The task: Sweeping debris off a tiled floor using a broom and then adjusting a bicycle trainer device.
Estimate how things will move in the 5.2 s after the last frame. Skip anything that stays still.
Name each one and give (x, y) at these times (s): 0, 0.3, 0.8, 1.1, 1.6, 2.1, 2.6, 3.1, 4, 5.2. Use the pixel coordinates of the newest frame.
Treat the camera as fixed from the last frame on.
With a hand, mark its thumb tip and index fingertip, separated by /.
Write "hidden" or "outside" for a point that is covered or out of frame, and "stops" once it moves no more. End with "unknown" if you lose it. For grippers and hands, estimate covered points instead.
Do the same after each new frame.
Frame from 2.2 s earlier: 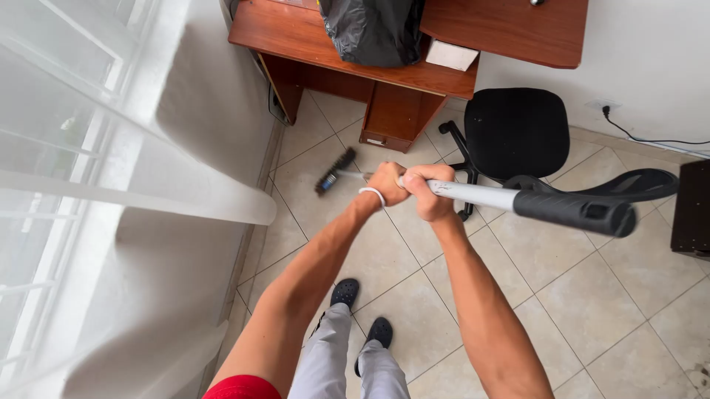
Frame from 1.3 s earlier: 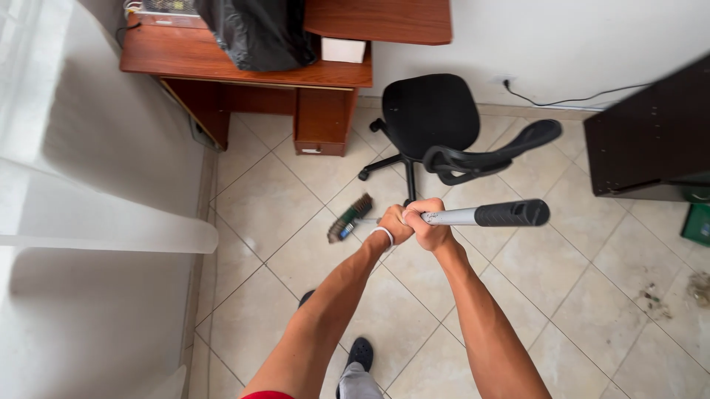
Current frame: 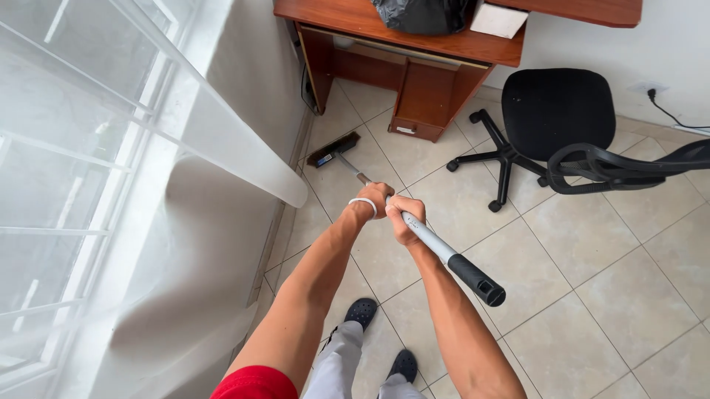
broom with grey handle: (392, 204) (439, 231) (552, 284) (534, 273) (401, 216) (387, 242) (510, 320) (528, 332) (340, 286) outside
left hand: (390, 207)/(394, 199) (439, 232)/(437, 221) (555, 283)/(550, 275) (540, 272)/(543, 261) (409, 218)/(406, 214) (392, 243)/(390, 241) (517, 312)/(510, 312) (535, 327)/(530, 319) (351, 284)/(347, 279) (499, 383)/(498, 374)
right hand: (390, 206)/(397, 215) (444, 235)/(451, 244) (564, 288)/(575, 301) (537, 273)/(538, 282) (409, 228)/(416, 238) (392, 249)/(399, 259) (530, 336)/(538, 347) (526, 347)/(544, 362) (333, 308)/(346, 314) outside

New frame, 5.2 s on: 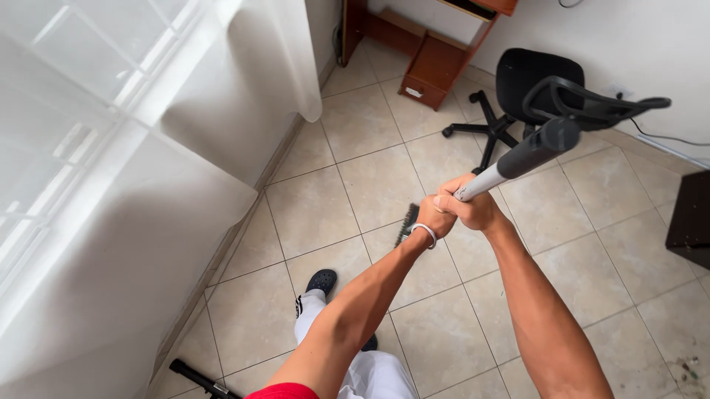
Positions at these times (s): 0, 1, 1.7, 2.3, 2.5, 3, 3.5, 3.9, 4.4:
broom with grey handle: (446, 205) (321, 79) (355, 68) (476, 157) (501, 181) (478, 136) (380, 36) (372, 31) (442, 88)
left hand: (459, 205)/(459, 204) (333, 95)/(329, 98) (363, 87)/(361, 87) (486, 171)/(480, 174) (513, 192)/(513, 186) (492, 146)/(494, 130) (392, 51)/(388, 54) (377, 51)/(378, 52) (448, 103)/(444, 105)
right hand: (439, 200)/(462, 208) (320, 50)/(333, 57) (358, 45)/(365, 55) (484, 137)/(486, 147) (496, 165)/(505, 177) (467, 118)/(474, 131) (376, 12)/(378, 26) (366, 10)/(369, 19) (447, 72)/(446, 82)

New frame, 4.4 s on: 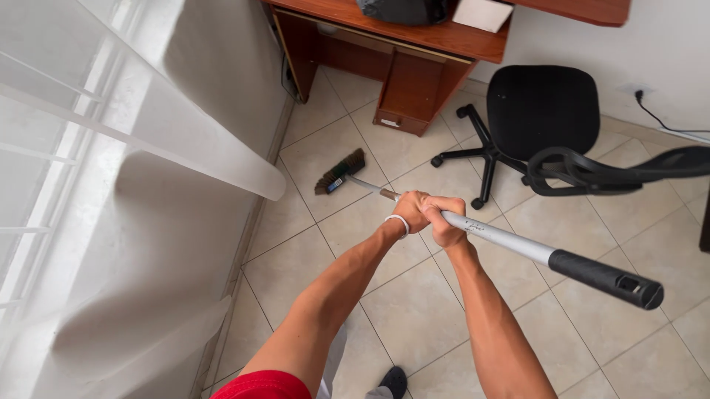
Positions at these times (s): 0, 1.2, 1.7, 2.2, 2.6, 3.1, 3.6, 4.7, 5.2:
broom with grey handle: (424, 207) (396, 205) (371, 237) (522, 334) (575, 355) (600, 387) outside (497, 247) (494, 179)
left hand: (433, 214)/(429, 213) (406, 205)/(399, 202) (382, 238)/(377, 238) (533, 327)/(532, 318) (586, 352)/(590, 342) (605, 372)/(590, 363) (537, 391)/(521, 378) (495, 251)/(492, 243) (486, 190)/(481, 186)
right hand: (428, 206)/(429, 216) (392, 205)/(393, 215) (370, 240)/(376, 249) (522, 348)/(513, 350) (579, 363)/(587, 377) outside outside (536, 250)/(519, 276) (516, 164)/(506, 186)

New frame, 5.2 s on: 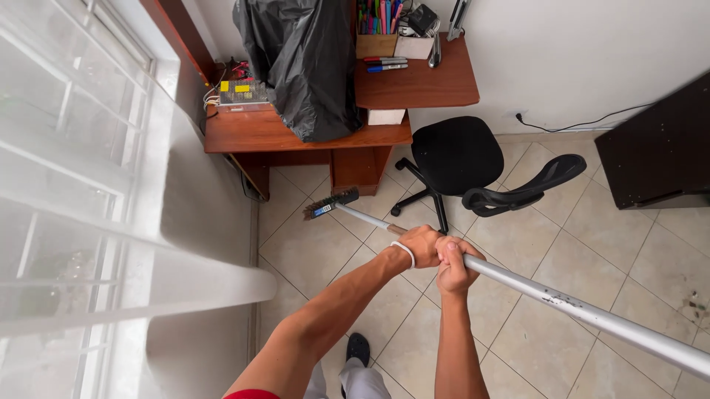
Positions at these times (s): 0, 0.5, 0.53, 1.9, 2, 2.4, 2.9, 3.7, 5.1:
broom with grey handle: (444, 250) (424, 201) (423, 199) (434, 198) (432, 190) (408, 183) (421, 206) (412, 249) (326, 218)
left hand: (443, 255)/(438, 252) (423, 210)/(418, 206) (421, 209)/(416, 205) (436, 203)/(433, 203) (434, 199)/(428, 196) (407, 191)/(405, 189) (423, 214)/(418, 214) (422, 258)/(418, 252) (335, 224)/(336, 220)
right hand: (452, 243)/(452, 260) (427, 196)/(426, 208) (424, 193)/(423, 205) (437, 189)/(438, 203) (432, 185)/(431, 196) (404, 174)/(403, 183) (420, 197)/(420, 209) (407, 231)/(411, 247) (321, 215)/(325, 226)

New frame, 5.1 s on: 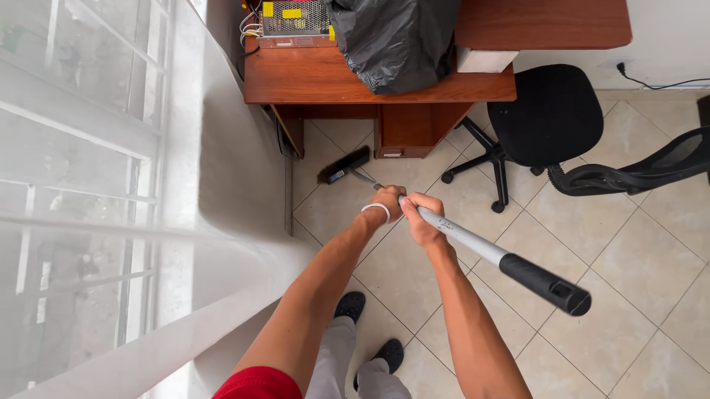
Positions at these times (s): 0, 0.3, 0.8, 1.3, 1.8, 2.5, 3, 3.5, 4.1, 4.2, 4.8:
broom with grey handle: (402, 199) (413, 205) (405, 204) (440, 232) (535, 269) (627, 295) (620, 290) (626, 313) (582, 247) (566, 236) (546, 235)
left hand: (405, 204)/(405, 199) (415, 211)/(416, 208) (408, 203)/(406, 201) (443, 232)/(436, 223) (532, 275)/(538, 261) (614, 291)/(616, 288) (612, 291)/(605, 282) (629, 319)/(623, 312) (567, 250)/(565, 246) (549, 237)/(543, 232) (538, 230)/(537, 223)
right hand: (404, 200)/(408, 214) (414, 203)/(422, 220) (409, 198)/(410, 212) (448, 233)/(451, 245) (549, 270)/(549, 278) (651, 306)/(639, 308) (646, 298)/(638, 301) (652, 310)/(642, 304) (603, 245)/(610, 260) (588, 233)/(587, 247) (563, 237)/(560, 245)

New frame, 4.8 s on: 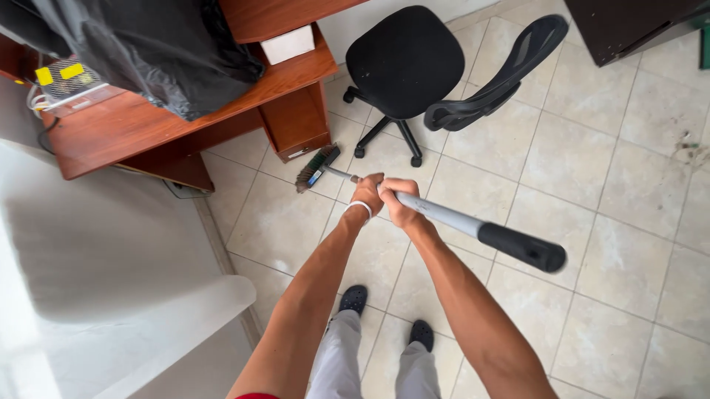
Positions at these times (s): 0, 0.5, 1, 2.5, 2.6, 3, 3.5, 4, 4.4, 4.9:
broom with grey handle: (383, 191) (456, 205) (527, 222) (400, 123) (402, 110) (416, 93) (458, 80) (474, 76) (447, 44) (409, 70)
black office chair: (412, 72) (412, 72) (412, 72) (412, 72) (412, 72) (412, 72) (413, 62) (455, 30) (478, 6) outside
left hand: (385, 186)/(385, 179) (458, 208)/(455, 202) (531, 216)/(528, 211) (404, 125)/(402, 127) (408, 112)/(406, 111) (422, 94)/(418, 89) (457, 84)/(452, 77) (475, 80)/(472, 79) (451, 52)/(446, 54) (407, 82)/(407, 78)
right hand: (381, 190)/(383, 198) (465, 204)/(462, 210) (537, 220)/(545, 227) (401, 112)/(412, 123) (409, 96)/(420, 107) (424, 82)/(430, 91) (471, 65)/(474, 76) (482, 64)/(489, 73) (457, 27)/(460, 41) (410, 58)/(414, 68)

